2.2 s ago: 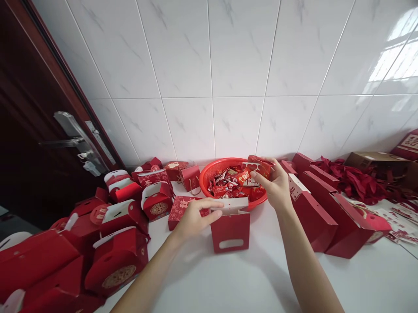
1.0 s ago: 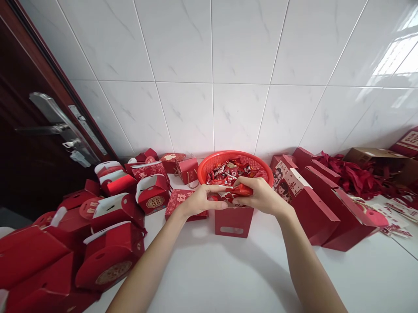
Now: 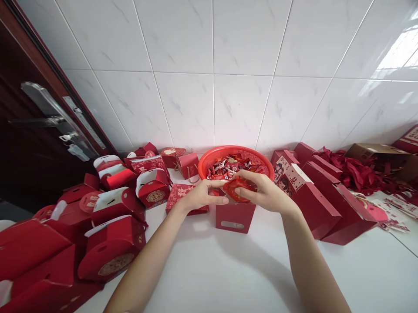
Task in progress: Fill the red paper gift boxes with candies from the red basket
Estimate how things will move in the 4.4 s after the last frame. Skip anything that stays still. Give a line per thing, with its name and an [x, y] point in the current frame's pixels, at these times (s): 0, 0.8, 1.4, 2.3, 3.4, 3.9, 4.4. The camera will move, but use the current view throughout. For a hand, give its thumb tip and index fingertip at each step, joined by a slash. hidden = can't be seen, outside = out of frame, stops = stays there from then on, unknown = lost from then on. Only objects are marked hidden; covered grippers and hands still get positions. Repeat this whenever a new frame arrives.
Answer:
handful of red wrapped candies: [239, 190] [238, 196] [238, 180] [241, 186] hidden hidden hidden
left hand: [231, 202]/[236, 185] [231, 207]/[236, 186] [231, 205]/[236, 187] [232, 202]/[236, 199] [232, 209]/[238, 200] [231, 211]/[239, 195] [231, 211]/[240, 195]
right hand: [238, 188]/[237, 189] [238, 201]/[237, 206] [240, 180]/[242, 177] [245, 185]/[241, 188] [241, 206]/[238, 209] [225, 204]/[225, 201] [235, 205]/[230, 206]

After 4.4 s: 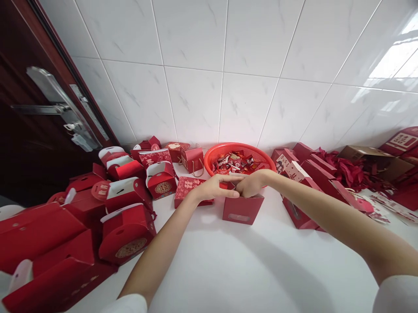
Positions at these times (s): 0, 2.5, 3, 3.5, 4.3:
plain red gift box with window: [242, 206] [337, 166] stops
red floral gift box with gold characters: [188, 189] [188, 189] [188, 189] [188, 189] [201, 198]
left hand: [241, 199]/[247, 186] [212, 184]/[213, 181] [206, 192]/[208, 190] [220, 199]/[222, 200] [203, 210]/[213, 185]

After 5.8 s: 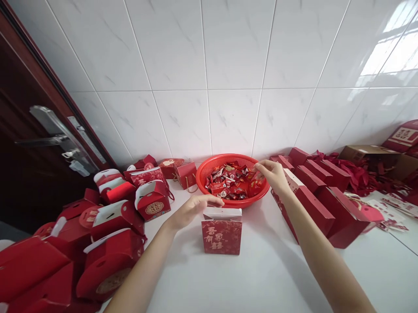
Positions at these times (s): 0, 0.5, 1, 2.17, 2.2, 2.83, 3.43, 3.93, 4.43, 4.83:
handful of assorted wrapped candies: hidden hidden hidden [251, 158] [253, 158] [252, 160] [254, 166] [249, 163] [255, 164] [256, 165]
left hand: [209, 199]/[222, 205] [226, 202]/[235, 190] [227, 191]/[229, 192] [240, 166]/[243, 164] [239, 168]/[242, 166] [238, 180]/[241, 176] [242, 158]/[243, 156] [242, 167]/[248, 167] [239, 192]/[248, 188] [233, 179]/[240, 177]
right hand: [254, 163]/[253, 170] [255, 196]/[245, 187] [244, 175]/[240, 168] [249, 160]/[251, 164] [250, 160]/[252, 164] [252, 163]/[254, 162] [250, 161]/[251, 162] [251, 150]/[244, 159] [254, 156]/[255, 160] [254, 158]/[256, 161]

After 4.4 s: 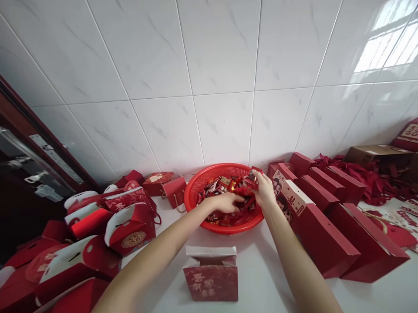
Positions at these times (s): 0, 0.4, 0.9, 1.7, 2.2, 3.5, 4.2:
handful of assorted wrapped candies: [252, 178] [254, 180] [253, 182] [251, 185] [249, 187] [240, 187] [241, 185]
left hand: [236, 211]/[247, 206] [229, 195]/[237, 192] [224, 207]/[226, 207] [219, 197]/[220, 189] [209, 204]/[213, 202] [221, 193]/[221, 191] [226, 198]/[224, 191]
right hand: [250, 170]/[253, 173] [251, 172]/[254, 174] [250, 175]/[251, 174] [247, 177]/[250, 178] [244, 178]/[246, 179] [233, 181]/[233, 183] [239, 177]/[239, 179]

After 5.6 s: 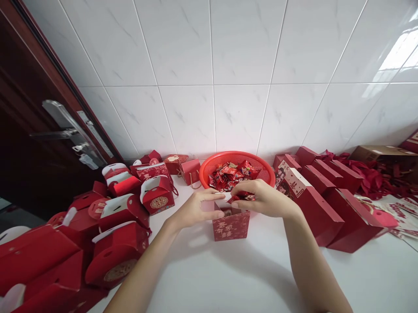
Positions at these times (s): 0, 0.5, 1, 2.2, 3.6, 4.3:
red floral gift box with gold characters: [231, 223] [231, 223] [231, 222] [231, 222] [231, 213] [229, 210]
handful of assorted wrapped candies: [240, 200] [234, 206] [241, 181] [247, 188] hidden hidden
left hand: [226, 215]/[228, 196] [225, 217]/[229, 196] [225, 216]/[227, 196] [224, 214]/[227, 196] [213, 195]/[215, 194] [213, 187]/[214, 186]
right hand: [232, 203]/[234, 205] [227, 217]/[231, 211] [237, 183]/[239, 186] [237, 192]/[234, 190] [236, 190]/[235, 191] [240, 187]/[246, 193]

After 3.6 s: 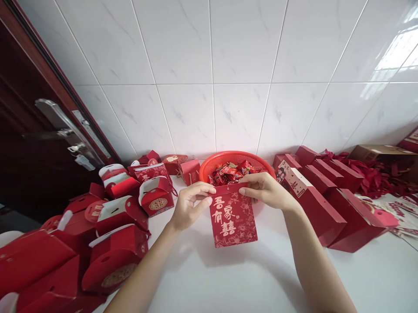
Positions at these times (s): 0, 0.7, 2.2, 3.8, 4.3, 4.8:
red floral gift box with gold characters: [233, 215] [232, 212] outside [402, 251] stops
small rounded red box with gold emblem: [116, 257] [116, 257] [116, 257] [122, 265] [217, 249] [232, 242]
left hand: [214, 196]/[216, 195] [214, 189]/[215, 187] [225, 201]/[224, 197] [116, 241]/[122, 234] [203, 224]/[216, 213] [222, 240]/[234, 241]
right hand: [238, 191]/[236, 192] [242, 188]/[248, 195] outside unknown

